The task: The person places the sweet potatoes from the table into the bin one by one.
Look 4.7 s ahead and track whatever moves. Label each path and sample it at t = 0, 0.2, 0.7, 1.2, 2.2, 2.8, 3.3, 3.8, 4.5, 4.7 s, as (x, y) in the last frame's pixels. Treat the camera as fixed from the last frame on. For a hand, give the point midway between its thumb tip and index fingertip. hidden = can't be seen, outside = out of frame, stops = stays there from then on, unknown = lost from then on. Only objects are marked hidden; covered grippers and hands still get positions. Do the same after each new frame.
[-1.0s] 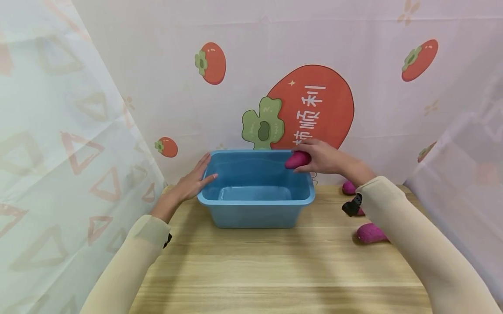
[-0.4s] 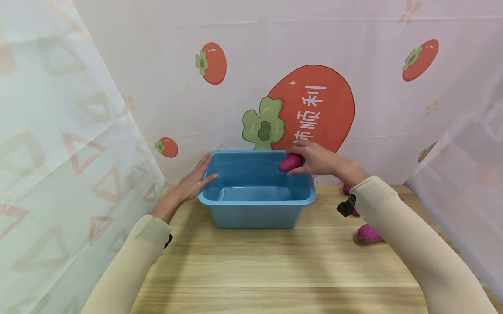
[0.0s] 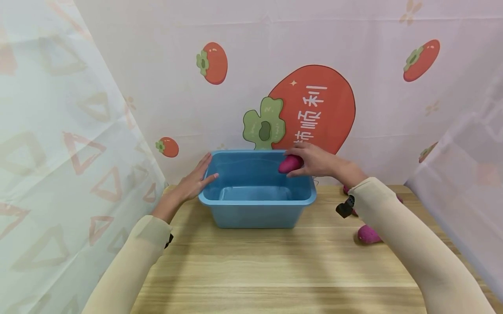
small purple sweet potato: (292, 163) (291, 164) (270, 192) stops
right hand: (287, 168) (287, 167) (289, 165) (293, 165) (307, 165) (312, 169) (319, 173) (326, 178) (332, 187) (333, 188)

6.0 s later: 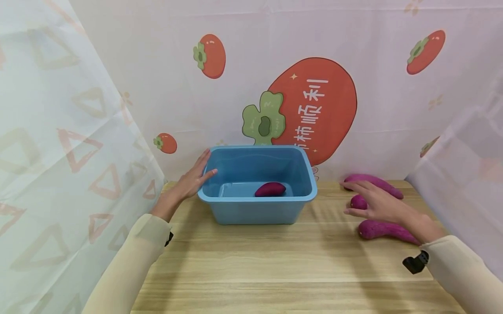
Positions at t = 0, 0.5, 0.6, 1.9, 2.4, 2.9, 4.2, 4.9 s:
right hand: (345, 200) (349, 207) (350, 208) (358, 228) (364, 231) (366, 234) (365, 230) (364, 230)

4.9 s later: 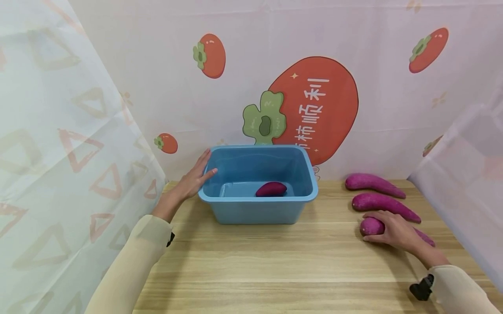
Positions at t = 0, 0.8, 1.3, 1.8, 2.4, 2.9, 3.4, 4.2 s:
long purple sweet potato: (392, 228) (391, 227) (393, 225) (390, 221) (388, 214) (386, 206) (385, 199) (378, 188)
right hand: (365, 230) (366, 230) (367, 228) (363, 224) (359, 216) (360, 209) (358, 203) (351, 193)

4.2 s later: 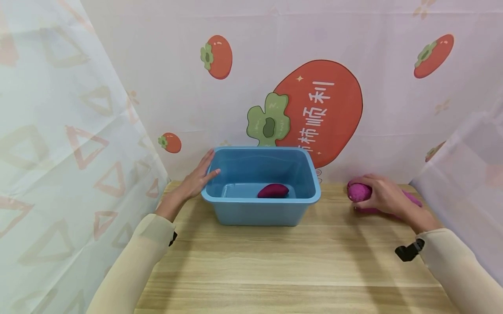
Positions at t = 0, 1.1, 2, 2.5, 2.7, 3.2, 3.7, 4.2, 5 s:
long purple sweet potato: (380, 191) (368, 178) (362, 170) (353, 167) (349, 165) (338, 163) (329, 160) (322, 159) (311, 158)
right hand: (353, 196) (341, 183) (333, 174) (324, 173) (321, 172) (311, 171) (302, 172) (295, 171) (284, 173)

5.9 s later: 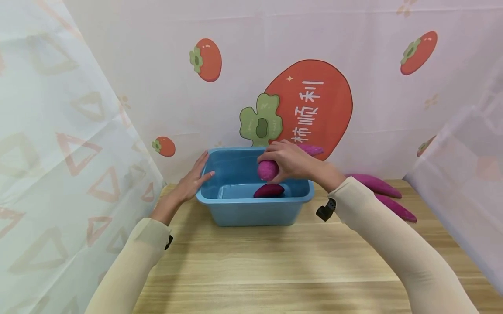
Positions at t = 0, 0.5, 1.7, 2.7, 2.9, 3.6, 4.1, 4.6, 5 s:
long purple sweet potato: (288, 158) (280, 161) (272, 165) (263, 193) stops
right hand: (263, 175) (255, 178) (247, 183) (246, 176) (249, 174) (262, 170) (273, 167) (286, 166) (293, 166)

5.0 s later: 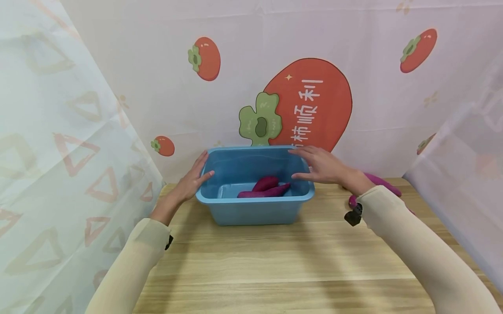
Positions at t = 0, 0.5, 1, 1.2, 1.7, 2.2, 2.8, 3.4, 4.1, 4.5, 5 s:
right hand: (293, 165) (301, 166) (306, 167) (308, 167) (315, 168) (323, 172) (330, 177) (337, 182) (344, 190) (348, 194) (350, 196)

